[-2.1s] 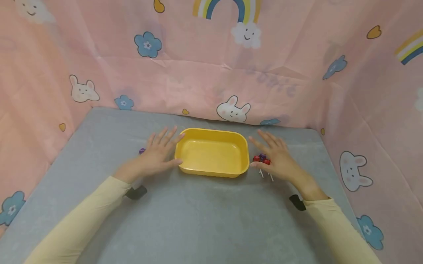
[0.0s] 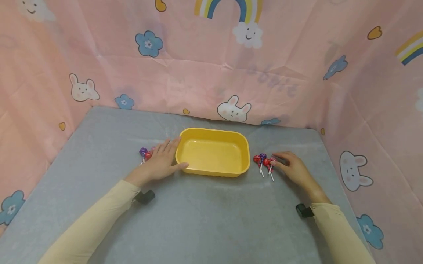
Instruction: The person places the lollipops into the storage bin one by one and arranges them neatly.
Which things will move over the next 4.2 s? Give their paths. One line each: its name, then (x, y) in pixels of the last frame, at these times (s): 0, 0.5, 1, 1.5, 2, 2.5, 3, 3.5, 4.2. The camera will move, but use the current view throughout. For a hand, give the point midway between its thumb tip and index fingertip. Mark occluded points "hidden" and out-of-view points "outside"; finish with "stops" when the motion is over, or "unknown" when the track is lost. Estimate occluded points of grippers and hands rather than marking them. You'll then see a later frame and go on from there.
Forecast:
pink lollipop: (272, 163) (272, 163) (272, 163) (273, 163) (273, 163) (273, 164) (272, 161) (268, 157) (258, 151)
right hand: (277, 157) (278, 159) (278, 159) (278, 160) (278, 160) (279, 159) (279, 156) (274, 152) (264, 147)

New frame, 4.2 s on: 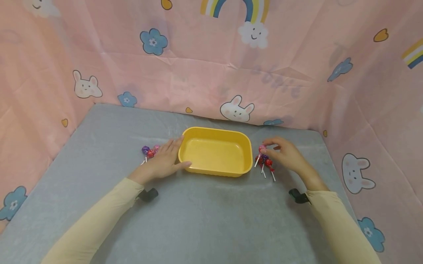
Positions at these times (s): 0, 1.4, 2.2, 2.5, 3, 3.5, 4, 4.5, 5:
pink lollipop: (261, 152) (240, 142) (226, 141) (221, 141) (214, 141) (209, 142) (202, 143) (198, 145) (195, 148)
right hand: (267, 147) (244, 138) (231, 137) (226, 137) (219, 138) (213, 138) (208, 140) (204, 141) (200, 145)

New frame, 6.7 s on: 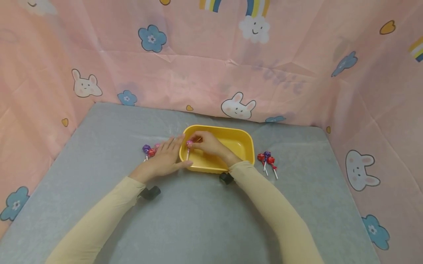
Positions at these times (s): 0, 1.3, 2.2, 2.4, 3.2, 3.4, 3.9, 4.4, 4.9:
right hand: (194, 144) (193, 145) (194, 144) (194, 144) (200, 142) (202, 141) (208, 136) (215, 132) (226, 128)

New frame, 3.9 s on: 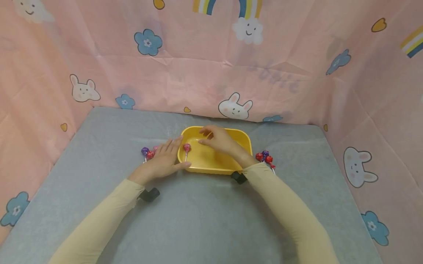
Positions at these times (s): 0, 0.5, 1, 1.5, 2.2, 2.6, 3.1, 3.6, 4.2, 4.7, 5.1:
right hand: (205, 137) (212, 133) (223, 129) (239, 126) (254, 127) (262, 131) (267, 136) (270, 140) (272, 145) (270, 149) (270, 150)

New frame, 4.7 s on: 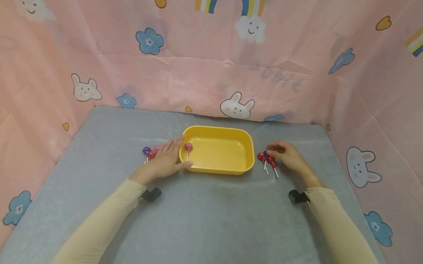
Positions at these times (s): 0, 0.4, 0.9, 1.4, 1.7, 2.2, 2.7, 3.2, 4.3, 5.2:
purple lollipop: (266, 156) (266, 156) (266, 156) (266, 156) (266, 156) (266, 156) (266, 155) (267, 152) (261, 142) (246, 139)
right hand: (272, 148) (272, 150) (271, 150) (271, 151) (272, 151) (272, 151) (272, 149) (272, 146) (266, 137) (252, 134)

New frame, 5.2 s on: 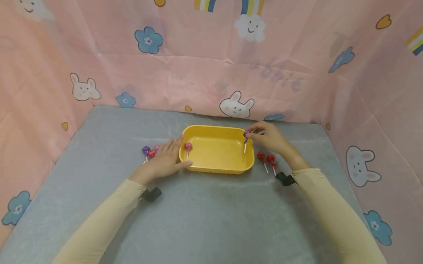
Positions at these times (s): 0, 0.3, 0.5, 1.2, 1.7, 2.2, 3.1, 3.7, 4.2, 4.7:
purple lollipop: (246, 139) (242, 138) (240, 138) (232, 137) (224, 136) (215, 137) (204, 141) (200, 143) (198, 145) (195, 147)
right hand: (251, 134) (247, 133) (245, 133) (237, 132) (229, 133) (221, 133) (209, 137) (204, 139) (203, 141) (201, 143)

